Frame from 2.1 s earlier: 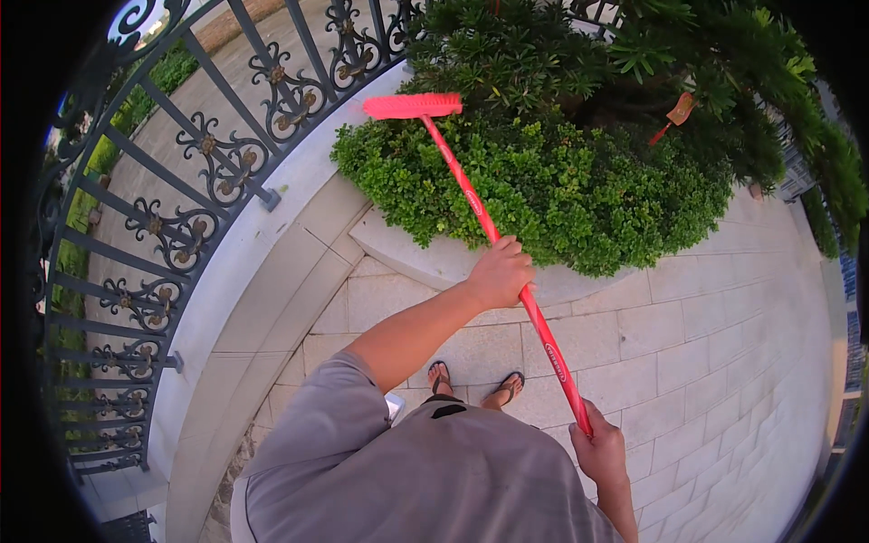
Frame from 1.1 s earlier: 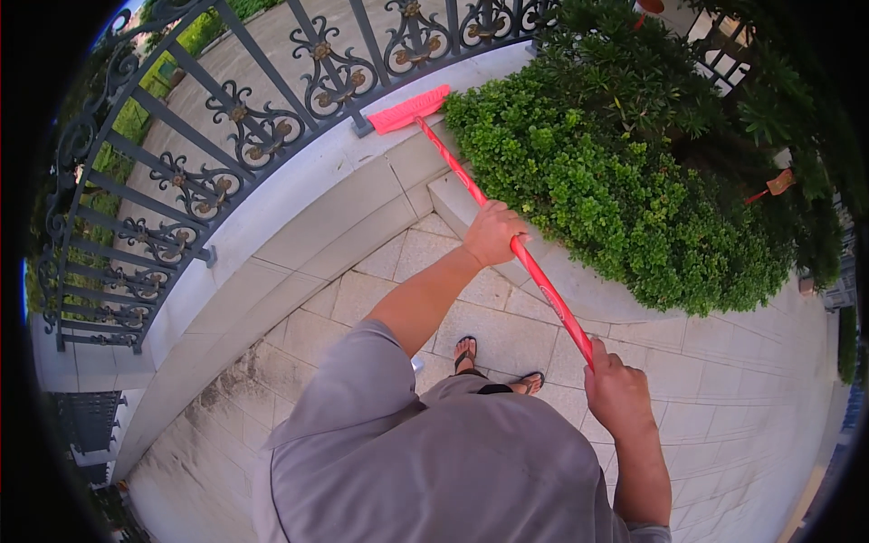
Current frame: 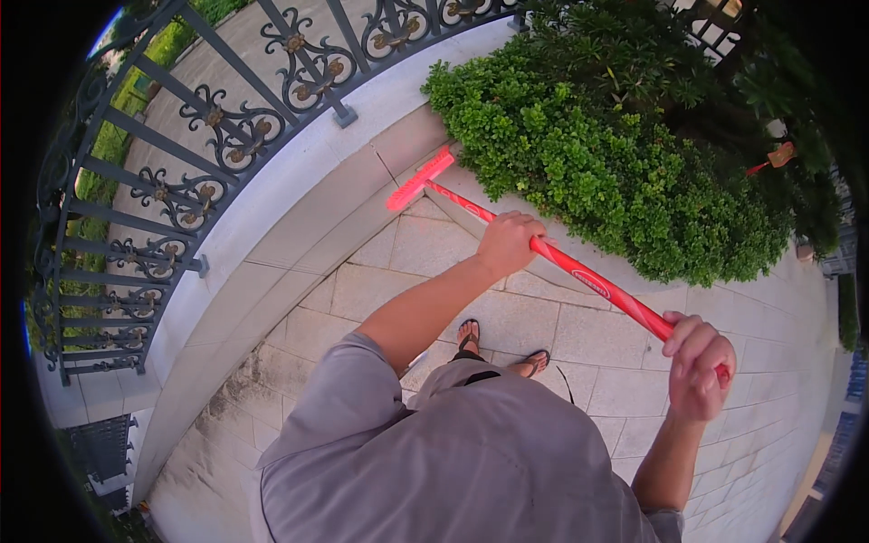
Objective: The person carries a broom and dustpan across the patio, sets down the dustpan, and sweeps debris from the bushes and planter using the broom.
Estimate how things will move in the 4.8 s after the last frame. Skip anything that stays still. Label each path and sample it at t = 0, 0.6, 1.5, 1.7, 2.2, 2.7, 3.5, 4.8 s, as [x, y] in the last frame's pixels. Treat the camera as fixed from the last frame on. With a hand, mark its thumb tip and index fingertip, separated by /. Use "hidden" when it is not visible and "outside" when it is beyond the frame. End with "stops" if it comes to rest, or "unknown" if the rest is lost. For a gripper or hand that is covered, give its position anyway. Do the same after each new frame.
red long-handled broom: [492, 219] [549, 250] [643, 339] [564, 278] [603, 304] [553, 235] [709, 400] [659, 327]
left hand: [555, 247]/[541, 243] [597, 300]/[571, 293] [660, 396]/[660, 395] [603, 332]/[588, 324] [625, 352]/[622, 349] [539, 251]/[532, 247] [692, 430]/[691, 428] [693, 363]/[681, 359]
right hand: [708, 388]/[697, 383] [718, 412]/[707, 425] [760, 527]/[746, 542] [727, 466]/[721, 481] [743, 454]/[732, 476] [615, 331]/[619, 347] [743, 521]/[731, 531] unknown

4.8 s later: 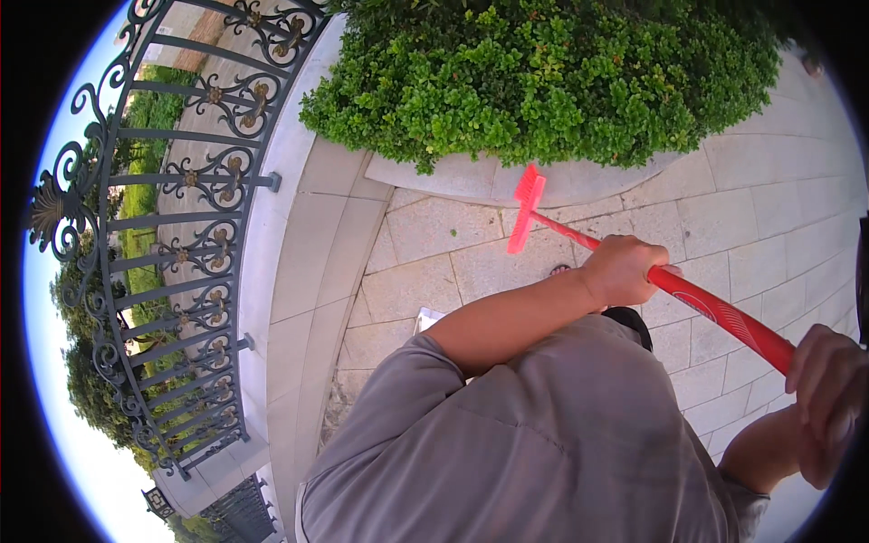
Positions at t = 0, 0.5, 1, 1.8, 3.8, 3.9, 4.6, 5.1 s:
red long-handled broom: [595, 246] [448, 215] [457, 170] [674, 208] [838, 188] [835, 184] [842, 188] [847, 175]
left hand: [665, 276]/[645, 276] [506, 240]/[489, 238] [503, 201]/[489, 201] [657, 245]/[653, 241] [834, 212]/[826, 213] [825, 206]/[817, 208] [834, 216]/[826, 213] [823, 188]/[819, 189]

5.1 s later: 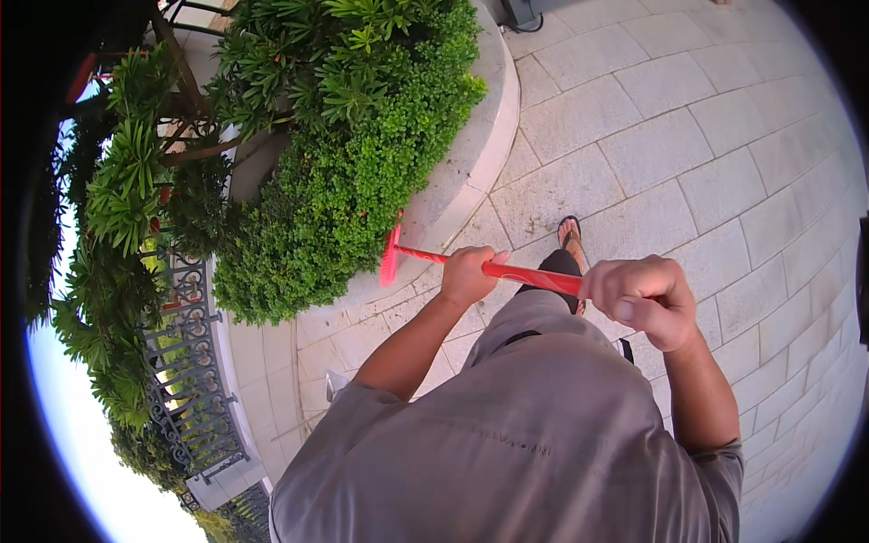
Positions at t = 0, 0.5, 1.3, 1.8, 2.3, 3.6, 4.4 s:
red long-handled broom: [449, 262] [527, 70] [472, 124] [493, 95] [543, 23] outside outside
left hand: [510, 257]/[489, 269] [583, 92]/[567, 104] [508, 149]/[503, 158] [535, 127]/[529, 136] [572, 57]/[563, 62] outside outside
right hand: [621, 312]/[638, 321] [694, 16]/[717, 38] [564, 52]/[574, 64] outside/[641, 8] outside unknown

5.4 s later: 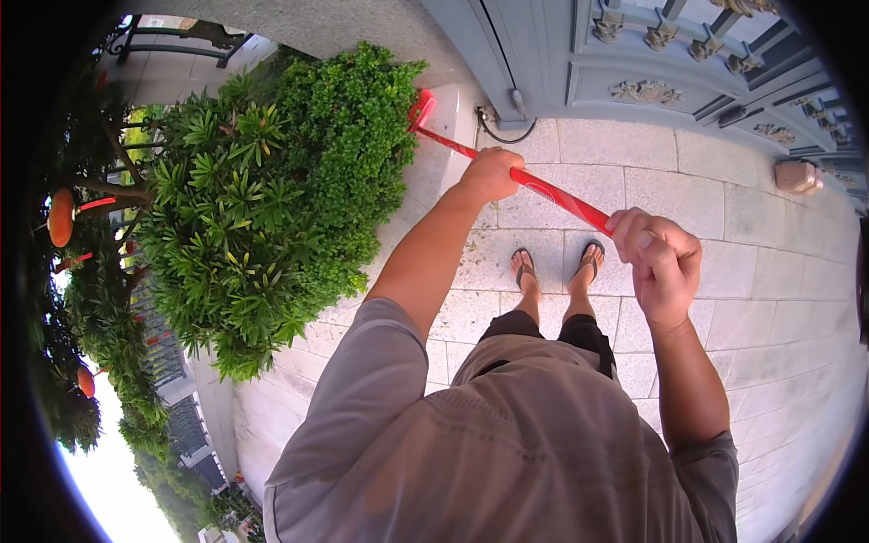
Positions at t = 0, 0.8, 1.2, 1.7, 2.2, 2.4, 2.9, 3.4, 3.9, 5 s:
red long-handled broom: [477, 156] [455, 145] [501, 203] [489, 172] [472, 147] [503, 208] [458, 225] [435, 199] [405, 167] [481, 200]
left hand: [528, 178]/[522, 176] [487, 158]/[479, 159] [553, 244]/[544, 243] [542, 213]/[527, 211] [531, 181]/[512, 181] [565, 259]/[537, 252] [542, 247]/[517, 249] [535, 227]/[511, 225] [461, 168]/[454, 171] [536, 214]/[534, 213]
right hand: [653, 258]/[659, 276] [558, 235]/[576, 244] [680, 375]/[689, 382] [635, 307]/[646, 322] [616, 275]/[629, 292] [656, 417]/[675, 419] [629, 396]/[647, 407] [565, 424]/[595, 425] [487, 261]/[507, 270] [632, 345]/[639, 359]

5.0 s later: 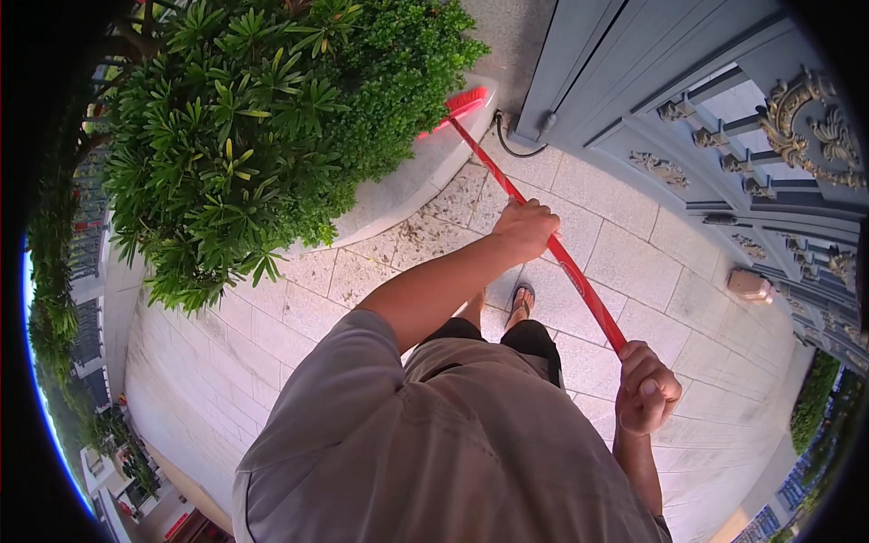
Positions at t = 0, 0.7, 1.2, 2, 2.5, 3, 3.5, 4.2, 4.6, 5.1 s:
red long-handled broom: [520, 201] [486, 262] [403, 258] [291, 391] [365, 201] [324, 268] [238, 371] [224, 371] [231, 303] [181, 343]
left hand: [545, 232]/[544, 230] [544, 314]/[518, 279] [425, 375]/[416, 375] [268, 528]/[274, 512] [311, 302]/[315, 293] [291, 362]/[293, 358] [225, 444]/[226, 444] [197, 422]/[200, 420] [205, 358]/[204, 353] [159, 398]/[164, 398]
right hand: [644, 378]/[639, 390] [534, 367]/[535, 349] [398, 234]/[411, 234] [309, 383]/[318, 392] [386, 183]/[393, 191] [339, 241]/[348, 247] [257, 348]/[265, 356] [258, 340]/[263, 350] [259, 277]/[263, 289] [196, 330]/[201, 340]

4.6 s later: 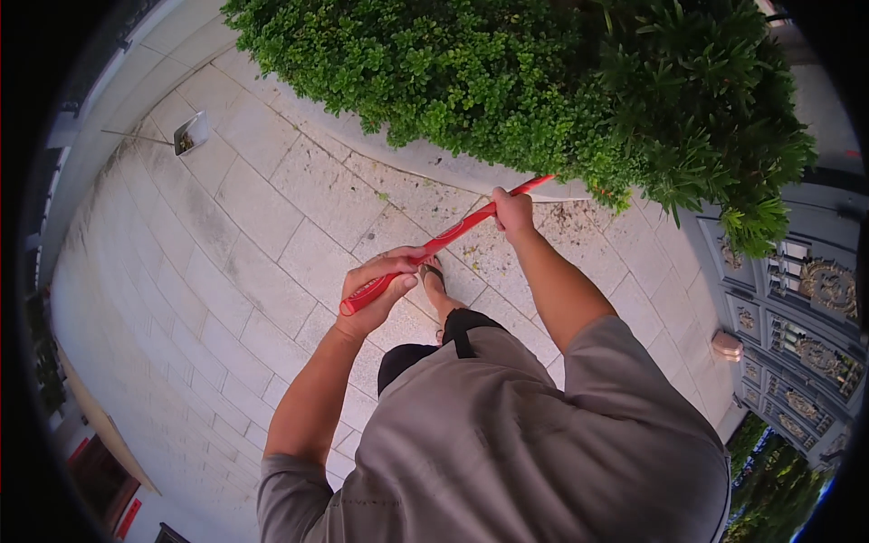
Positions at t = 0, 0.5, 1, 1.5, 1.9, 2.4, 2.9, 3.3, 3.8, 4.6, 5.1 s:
red long-handled broom: [490, 209] [327, 234] [301, 354] [284, 323] [226, 355] [444, 290] [154, 319] [159, 220] [264, 391] [93, 172] [135, 113]
left hand: [419, 284]/[417, 274] [224, 359]/[228, 357] [203, 491]/[197, 467] [210, 478]/[196, 453] [134, 496]/[139, 478] [269, 390]/[276, 382] [135, 483]/[142, 469] [139, 399]/[151, 389] [159, 479]/[169, 459] [49, 351]/[62, 345] [73, 262]/[92, 250]
right hand: [496, 192]/[498, 210] [328, 219]/[334, 241] [320, 314]/[325, 327] [318, 256]/[320, 271] [212, 331]/[223, 343] [477, 235]/[475, 249] [169, 281]/[176, 293] [178, 201]/[182, 205] [324, 313]/[335, 331] [105, 176]/[107, 181] [162, 110]/[165, 111]

